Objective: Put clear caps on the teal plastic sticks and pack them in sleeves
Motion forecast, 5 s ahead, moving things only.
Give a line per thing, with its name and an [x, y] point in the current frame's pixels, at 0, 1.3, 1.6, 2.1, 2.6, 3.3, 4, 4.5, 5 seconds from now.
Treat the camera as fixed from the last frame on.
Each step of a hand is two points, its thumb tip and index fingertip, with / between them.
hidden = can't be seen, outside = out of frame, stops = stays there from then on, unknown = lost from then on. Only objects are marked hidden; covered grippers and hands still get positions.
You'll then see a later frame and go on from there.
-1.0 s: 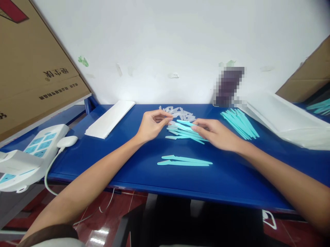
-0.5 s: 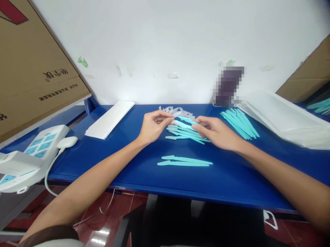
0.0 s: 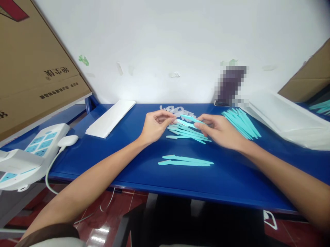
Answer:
teal plastic stick: [193, 120] [190, 124] [190, 125] [184, 132] hidden hidden hidden hidden hidden
pair of teal plastic sticks: [187, 161] [187, 161] [187, 161] [187, 161] [183, 161] [201, 113] [203, 112] [206, 110] [207, 112]
left hand: [178, 118]/[174, 118] [181, 120]/[168, 132] [182, 120]/[171, 133] [161, 111]/[159, 121] [166, 118]/[165, 123] [184, 146]/[189, 132] [182, 143]/[189, 134] [180, 121]/[184, 118] [174, 118]/[178, 121]
right hand: [194, 124]/[197, 129] [192, 126]/[196, 134] [190, 127]/[195, 135] [185, 135]/[186, 134] [187, 164]/[192, 162] [201, 115]/[207, 121] [202, 113]/[203, 117] [204, 113]/[202, 115] [202, 113]/[201, 114]

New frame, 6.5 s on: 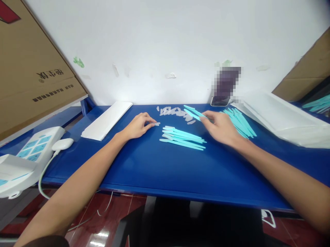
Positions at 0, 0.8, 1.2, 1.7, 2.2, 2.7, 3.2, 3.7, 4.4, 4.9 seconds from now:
pair of teal plastic sticks: [198, 115] [197, 116] [195, 118] [193, 120] [187, 124] [186, 127] [185, 128] [186, 126] [185, 131] [185, 130]
clear plastic cap: [157, 124] [156, 128] [156, 126] [157, 126] [163, 122] [166, 123] [171, 129] [170, 126] [173, 130] [177, 128]
left hand: [157, 124]/[158, 124] [157, 131]/[158, 126] [155, 130]/[157, 123] [156, 128]/[156, 127] [162, 121]/[161, 125] [168, 126]/[166, 130] [172, 131]/[171, 134] [171, 127]/[169, 132] [173, 131]/[172, 134] [175, 127]/[179, 127]
right hand: [200, 117]/[198, 122] [200, 118]/[199, 124] [199, 119]/[196, 123] [197, 121]/[194, 125] [191, 125]/[194, 132] [189, 128]/[190, 134] [189, 129]/[187, 132] [192, 127]/[193, 133] [191, 132]/[189, 137] [187, 130]/[185, 134]

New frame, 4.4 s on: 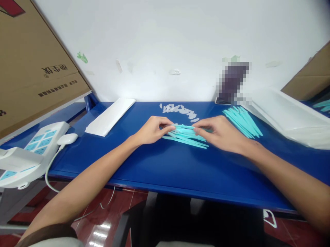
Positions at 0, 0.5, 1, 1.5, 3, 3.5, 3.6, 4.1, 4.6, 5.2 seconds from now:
white sleeve: [110, 117] [110, 117] [110, 117] [114, 112] [157, 114] [226, 99] [239, 96] [307, 82] [296, 115] [280, 120]
left hand: [177, 128]/[175, 131] [179, 125]/[182, 125] [143, 111]/[139, 102] [128, 114]/[114, 103] [162, 107]/[172, 104] [205, 100]/[241, 110] [247, 119]/[263, 136] [268, 141]/[260, 128] [248, 143]/[242, 130] [178, 122]/[169, 131]
right hand: [195, 130]/[192, 135] [191, 127]/[189, 132] [186, 132]/[187, 134] [180, 140]/[186, 127] [186, 121]/[180, 111] unknown

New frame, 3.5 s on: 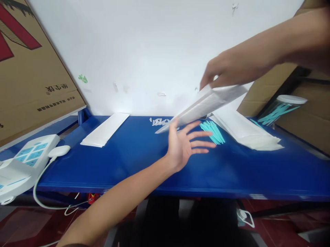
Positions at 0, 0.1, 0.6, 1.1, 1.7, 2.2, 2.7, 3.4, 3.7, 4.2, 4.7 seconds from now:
white sleeve: [194, 117] [203, 115] [239, 108] [239, 128] [233, 132] [238, 130] stops
bunch of teal plastic sticks: [211, 132] [211, 132] [211, 132] [211, 132] [211, 132] [211, 132] [211, 132] [193, 134] [192, 134] [193, 135] [183, 145]
left hand: [180, 118]/[203, 124] [204, 130]/[218, 141] [229, 146]/[225, 137] [215, 148]/[213, 139] [165, 134]/[158, 141] [169, 137]/[170, 139] [169, 138]/[170, 142] [167, 140]/[167, 143] [165, 138]/[166, 142] [165, 139]/[166, 142] [162, 134]/[167, 134]

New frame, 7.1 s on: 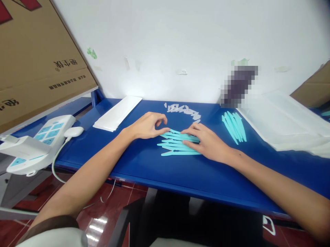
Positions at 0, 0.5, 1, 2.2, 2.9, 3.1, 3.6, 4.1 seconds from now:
few teal plastic sticks: hidden hidden hidden [230, 126] [224, 134] [209, 139] [186, 127] [187, 130]
left hand: [170, 130]/[165, 127] [168, 131]/[170, 121] [168, 134]/[169, 121] [167, 125]/[171, 122] [169, 125]/[172, 123] [168, 124]/[172, 123] [159, 111]/[160, 115] [173, 130]/[173, 117]
right hand: [183, 142]/[181, 134] [186, 142]/[179, 138] [186, 143]/[180, 137] [194, 133]/[187, 128] [222, 133]/[225, 137] [209, 140]/[213, 144] [187, 128]/[189, 132] [189, 128]/[193, 127]

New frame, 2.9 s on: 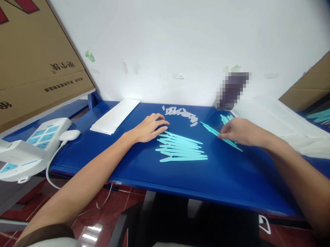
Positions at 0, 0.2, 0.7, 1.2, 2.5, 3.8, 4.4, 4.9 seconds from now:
few teal plastic sticks: [221, 136] [207, 141] [184, 129] [185, 133] stops
left hand: [167, 128]/[170, 126] [167, 127]/[170, 125] [157, 114]/[158, 118] [171, 132]/[171, 119] [164, 123]/[165, 119] [164, 123]/[165, 120] [169, 130]/[174, 129] [164, 118]/[166, 115]
right hand: [219, 135]/[222, 139] [207, 142]/[211, 145] [185, 130]/[187, 135] [187, 130]/[191, 129] [180, 137]/[177, 136] [176, 152]/[172, 147] [190, 132]/[190, 130] [189, 134]/[191, 136]

